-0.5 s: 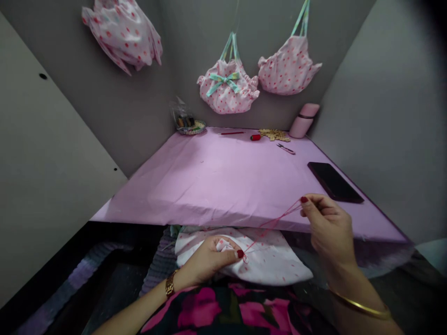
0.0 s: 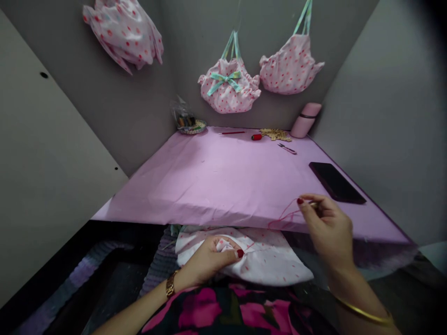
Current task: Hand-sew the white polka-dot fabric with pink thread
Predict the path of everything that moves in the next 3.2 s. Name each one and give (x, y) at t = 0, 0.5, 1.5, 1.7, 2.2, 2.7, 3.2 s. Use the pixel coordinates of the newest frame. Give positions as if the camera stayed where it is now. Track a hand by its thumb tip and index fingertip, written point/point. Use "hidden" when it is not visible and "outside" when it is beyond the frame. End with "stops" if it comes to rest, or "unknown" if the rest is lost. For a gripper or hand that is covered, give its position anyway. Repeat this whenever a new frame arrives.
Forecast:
needle with pink thread: (283, 219) (266, 224) stops
left hand: (243, 251)/(241, 256) (238, 244)/(236, 248) stops
right hand: (299, 202)/(299, 200) (247, 248)/(252, 263) (250, 250)/(238, 248) stops

